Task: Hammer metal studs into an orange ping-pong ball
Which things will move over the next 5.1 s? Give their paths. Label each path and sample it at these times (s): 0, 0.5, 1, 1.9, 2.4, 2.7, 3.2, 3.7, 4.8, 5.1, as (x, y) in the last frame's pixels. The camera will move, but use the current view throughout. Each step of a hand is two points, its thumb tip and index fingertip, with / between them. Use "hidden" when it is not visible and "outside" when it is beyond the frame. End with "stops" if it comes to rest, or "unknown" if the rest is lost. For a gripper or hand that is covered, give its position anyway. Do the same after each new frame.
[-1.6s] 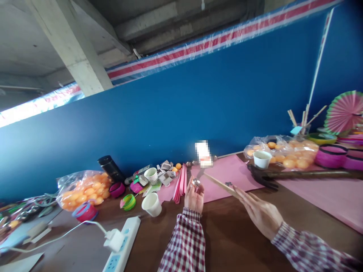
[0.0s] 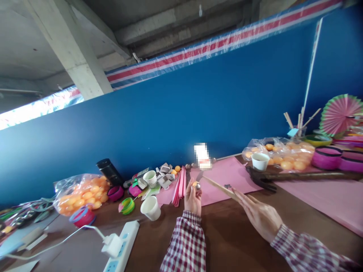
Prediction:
left hand: (195, 185)/(192, 179) (194, 186)/(192, 183) (196, 186)/(193, 182) (192, 186)/(194, 186) stops

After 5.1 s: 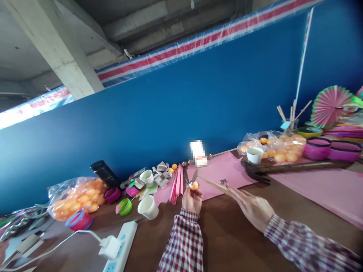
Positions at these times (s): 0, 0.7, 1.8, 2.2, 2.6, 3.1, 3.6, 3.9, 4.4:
orange ping-pong ball with metal studs: (194, 185) (193, 187) (196, 187) (202, 186) (205, 188) (208, 187) stops
small wooden-handled hammer: (222, 188) (245, 176) (256, 184) stops
left hand: (189, 184)/(191, 182) (190, 185)/(193, 184) (192, 185)/(195, 185) (198, 186)/(199, 180) (202, 187)/(202, 182) (204, 186)/(204, 182) (207, 187)/(206, 182) stops
right hand: (238, 197)/(229, 184) (264, 185)/(249, 174) (227, 182)/(226, 182) (226, 180)/(226, 183) (215, 191)/(215, 193) (217, 187)/(217, 190) (216, 187)/(216, 189) stops

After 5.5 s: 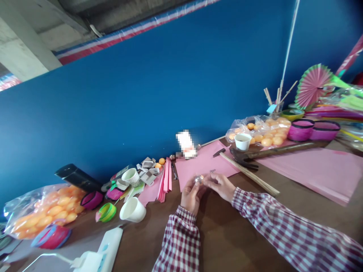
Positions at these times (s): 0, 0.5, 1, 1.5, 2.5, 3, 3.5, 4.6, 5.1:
orange ping-pong ball with metal studs: (199, 180) (199, 180) (199, 180) (200, 181) (200, 182) (201, 181) (201, 182) (192, 180) (175, 179)
small wooden-handled hammer: (246, 172) (246, 172) (246, 172) (246, 172) (246, 172) (246, 172) (246, 172) (246, 172) (240, 167)
right hand: (204, 181)/(204, 185) (204, 181)/(204, 185) (204, 183)/(205, 185) (205, 183)/(205, 185) (204, 182)/(201, 178) (204, 183)/(201, 177) (204, 186)/(200, 176) (223, 172)/(219, 164) (246, 171)/(238, 168)

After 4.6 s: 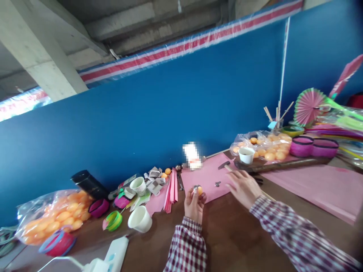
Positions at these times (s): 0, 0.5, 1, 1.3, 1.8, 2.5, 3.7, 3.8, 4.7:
orange ping-pong ball with metal studs: (199, 190) (183, 189) (187, 191) (190, 191) (188, 190) (190, 189) (189, 189) (191, 190) (190, 187)
small wooden-handled hammer: (250, 184) (245, 180) (220, 188) (220, 191) (221, 190) (221, 190) (222, 188) (222, 192) (224, 187)
left hand: (197, 190)/(195, 187) (188, 189)/(180, 183) (191, 190)/(184, 184) (194, 190)/(191, 186) (193, 190)/(187, 184) (195, 192)/(188, 185) (195, 192)/(187, 185) (195, 191)/(188, 185) (190, 189)/(185, 183)
right hand: (228, 184)/(225, 176) (251, 184)/(243, 181) (230, 191)/(222, 183) (228, 195)/(220, 184) (228, 194)/(221, 183) (228, 195)/(219, 183) (227, 194)/(219, 182) (227, 195)/(219, 183) (230, 192)/(222, 180)

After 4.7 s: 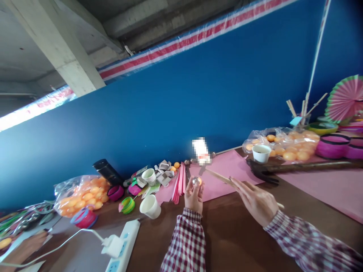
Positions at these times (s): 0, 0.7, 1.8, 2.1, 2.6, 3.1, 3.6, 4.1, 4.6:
orange ping-pong ball with metal studs: (197, 181) (198, 183) (198, 185) (199, 184) (201, 184) (204, 185) (207, 186) (209, 186) (210, 185)
small wooden-handled hammer: (233, 184) (232, 185) (234, 182) (260, 174) (259, 178) (254, 181) (259, 182) stops
left hand: (198, 183)/(193, 177) (198, 183)/(197, 181) (203, 185)/(196, 181) (202, 185)/(196, 180) (205, 186)/(198, 180) (207, 186)/(202, 180) (211, 188)/(205, 181) (212, 188)/(206, 179) (209, 186)/(206, 179)
right hand: (239, 190)/(232, 177) (237, 191)/(229, 179) (241, 187)/(231, 176) (261, 178)/(249, 167) (262, 180)/(253, 173) (259, 184)/(250, 179) (245, 180)/(240, 179) (232, 179)/(231, 180) (224, 181)/(223, 184)

